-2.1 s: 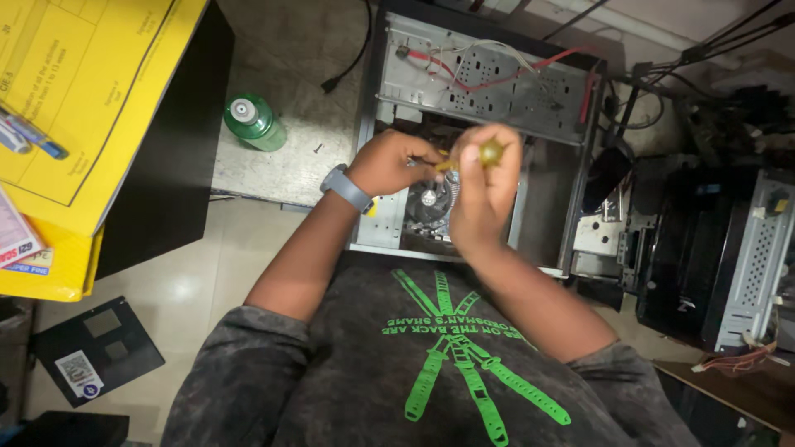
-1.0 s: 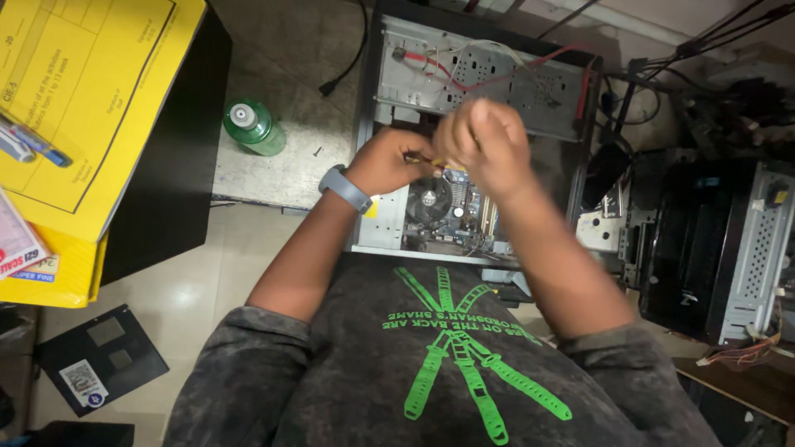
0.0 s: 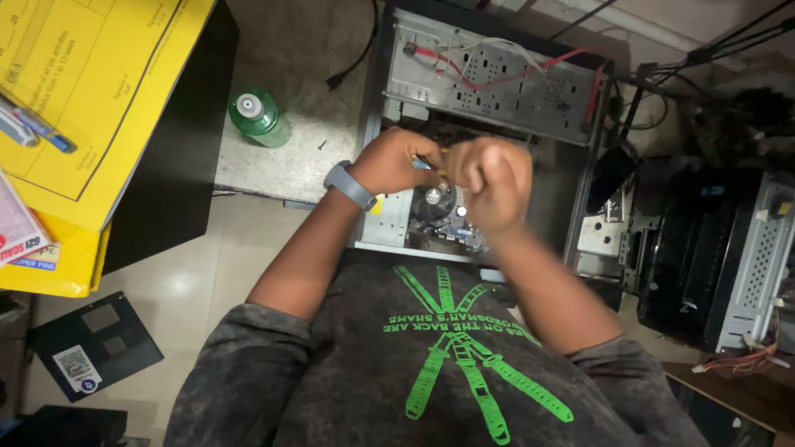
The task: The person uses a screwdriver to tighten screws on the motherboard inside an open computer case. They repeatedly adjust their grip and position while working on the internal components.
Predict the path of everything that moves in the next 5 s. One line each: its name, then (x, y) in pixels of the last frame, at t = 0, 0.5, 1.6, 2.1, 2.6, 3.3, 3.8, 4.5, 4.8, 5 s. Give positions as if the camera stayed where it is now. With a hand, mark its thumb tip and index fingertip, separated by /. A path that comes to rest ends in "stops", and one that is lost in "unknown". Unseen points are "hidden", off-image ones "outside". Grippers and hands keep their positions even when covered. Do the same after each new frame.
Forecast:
yellow-handled screwdriver: (447, 161) (468, 139) (470, 139) (488, 163) (475, 172) (469, 158) (464, 148) (467, 150) hidden hidden
left hand: (440, 187)/(440, 170) (440, 169)/(442, 157) (447, 164)/(438, 152) (439, 170)/(431, 160) (443, 174)/(431, 164) (443, 182)/(445, 167) (439, 164)/(441, 156) (450, 165)/(447, 158) (452, 175)/(448, 167) (442, 168)/(446, 163)
right hand: (490, 155)/(474, 185) (498, 126)/(476, 131) (478, 110)/(472, 130) (484, 183)/(500, 177) (457, 158)/(462, 166) (455, 147)/(458, 179) (478, 121)/(467, 138) (486, 117)/(469, 141) (518, 141)/(498, 184) (512, 128)/(519, 168)

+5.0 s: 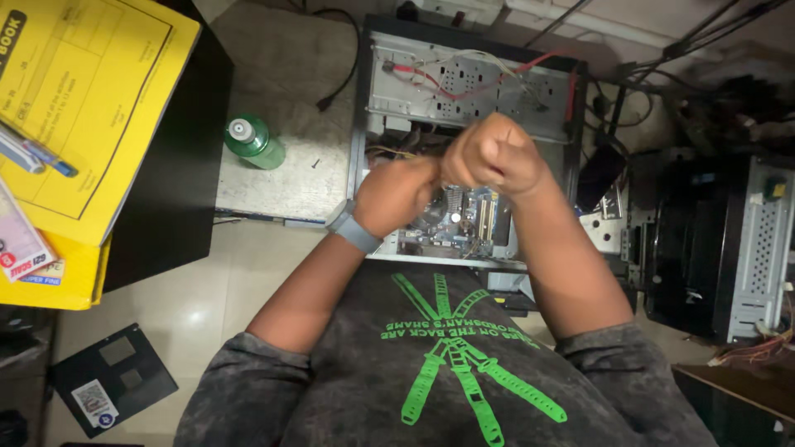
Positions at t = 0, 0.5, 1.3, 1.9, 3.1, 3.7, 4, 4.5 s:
yellow-handled screwdriver: hidden hidden hidden (458, 175) (455, 179) (447, 179) (453, 184) (463, 194)
left hand: (433, 183)/(436, 178) (441, 189)/(436, 176) (428, 182)/(432, 162) (363, 305)/(351, 288) (433, 191)/(433, 180) (433, 190)/(432, 181) (431, 206)/(430, 193) (426, 199)/(424, 195)
right hand: (487, 141)/(501, 178) (465, 170)/(472, 189) (462, 177)/(478, 195) (440, 170)/(453, 171) (442, 174)/(449, 181) (449, 158)/(448, 171) (458, 209)/(474, 215) (438, 194)/(443, 195)

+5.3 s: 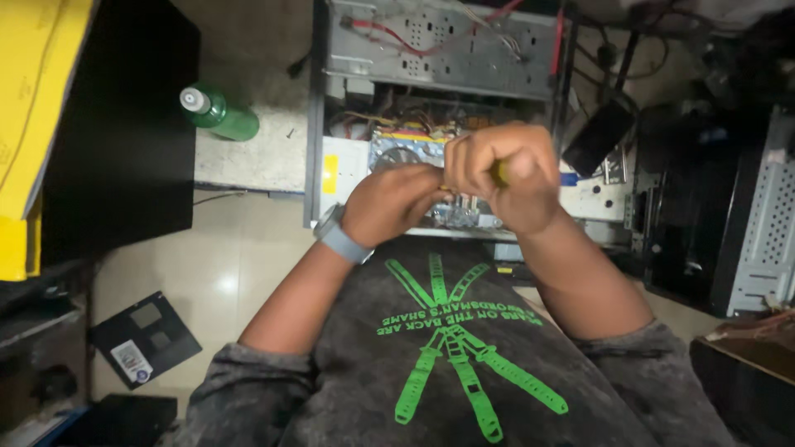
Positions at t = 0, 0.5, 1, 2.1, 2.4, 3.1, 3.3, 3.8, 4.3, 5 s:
yellow-handled screwdriver: (494, 174) (469, 178) (470, 188) (429, 190) (429, 176) (438, 179) (440, 184) (447, 195) (469, 190) (506, 182)
left hand: (442, 202)/(442, 188) (426, 196)/(433, 188) (424, 204)/(440, 191) (402, 198)/(411, 192) (407, 194)/(407, 184) (418, 194)/(418, 184) (416, 203)/(420, 188) (415, 197)/(423, 189) (401, 191)/(404, 184) (407, 184)/(407, 163)
right hand: (533, 161)/(495, 191) (482, 187)/(458, 194) (483, 194)/(464, 200) (416, 203)/(419, 207) (416, 192)/(430, 199) (422, 189)/(423, 185) (425, 200)/(437, 212) (435, 192)/(435, 204) (400, 174)/(414, 191) (513, 185)/(512, 180)

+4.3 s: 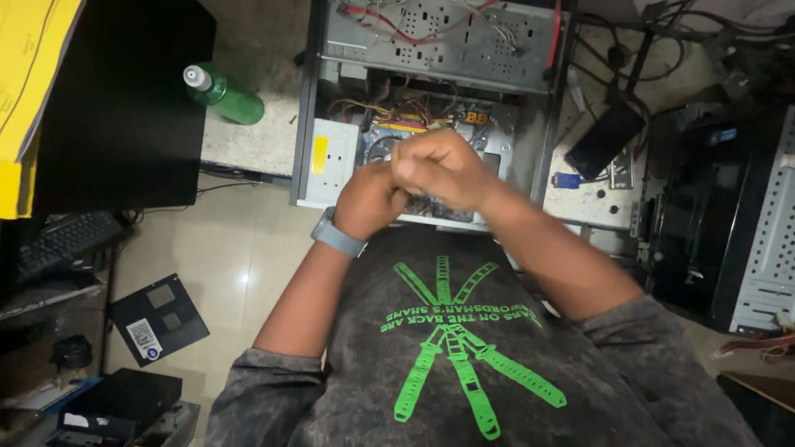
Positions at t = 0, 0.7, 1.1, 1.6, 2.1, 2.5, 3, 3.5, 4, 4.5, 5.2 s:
yellow-handled screwdriver: (472, 186) (509, 178) (538, 159) (520, 143) (515, 138) (511, 143) (425, 166) (423, 121) (423, 131) (428, 112) hidden
left hand: (408, 188)/(411, 181) (412, 180)/(412, 159) (345, 181)/(344, 169) (341, 186)/(337, 173) (344, 186)/(338, 172) (343, 186)/(339, 172) (400, 178)/(405, 149) (416, 136)/(410, 132) (410, 139)/(408, 132) (412, 135)/(407, 121) (408, 147)/(402, 141)
right hand: (402, 169)/(417, 187) (515, 181)/(515, 176) (578, 167)/(572, 156) (540, 152)/(539, 144) (532, 152)/(532, 144) (529, 156)/(527, 146) (413, 166)/(426, 151) (418, 128)/(418, 120) (397, 150)/(434, 146) (407, 113)/(413, 129) (419, 96)/(406, 121)

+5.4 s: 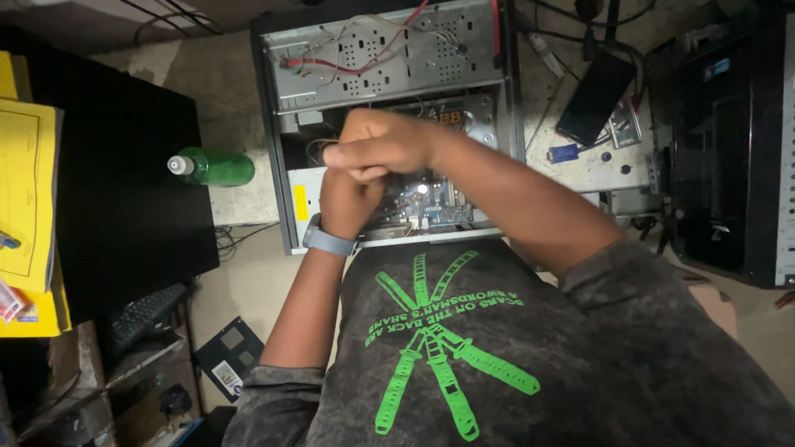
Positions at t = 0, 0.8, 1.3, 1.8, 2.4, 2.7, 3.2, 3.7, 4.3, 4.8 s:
yellow-handled screwdriver: hidden hidden (365, 143) (365, 137) (365, 129) (371, 128) (375, 139) (365, 141) (379, 123) (375, 134)
left hand: (378, 174)/(378, 162) (381, 167)/(374, 166) (379, 166)/(371, 161) (318, 137)/(311, 105) (335, 116)/(340, 44) (376, 134)/(374, 81) (383, 126)/(378, 61) (340, 124)/(329, 44) (382, 131)/(382, 91) (368, 143)/(378, 99)
right hand: (335, 157)/(385, 166) (349, 166)/(395, 158) (349, 142)/(348, 139) (349, 120)/(345, 128) (380, 89)/(371, 19) (382, 46)/outside (394, 157)/(373, 90) (400, 143)/(370, 65) (396, 59)/(363, 10) (382, 153)/(369, 100)

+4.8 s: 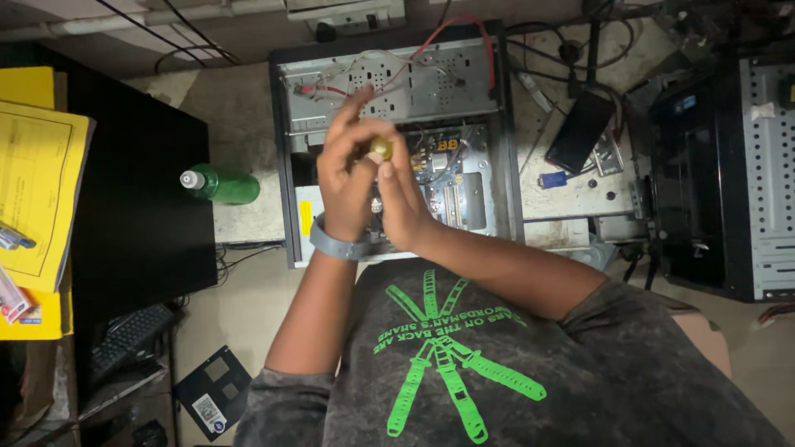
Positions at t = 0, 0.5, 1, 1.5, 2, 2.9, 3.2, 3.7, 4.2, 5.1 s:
yellow-handled screwdriver: (380, 150) (361, 146) (371, 144) (381, 142) (373, 168) (380, 150) (382, 152) (396, 181) (408, 160) (394, 159)
left hand: (374, 158)/(385, 118) (354, 107)/(385, 62) (414, 173)/(399, 106) (389, 152)/(381, 124) (400, 161)/(393, 137) (391, 143)/(381, 113) (387, 149)/(378, 115) (435, 172)/(414, 154) (433, 170)/(417, 141) (405, 169)/(398, 127)
right hand: (387, 168)/(375, 119) (385, 147)/(367, 91) (415, 59)/(368, 32) (419, 132)/(381, 106) (404, 109)/(356, 158) (385, 158)/(384, 137) (384, 159)/(375, 137) (364, 195)/(363, 177) (394, 181)/(400, 159) (395, 174)/(383, 158)

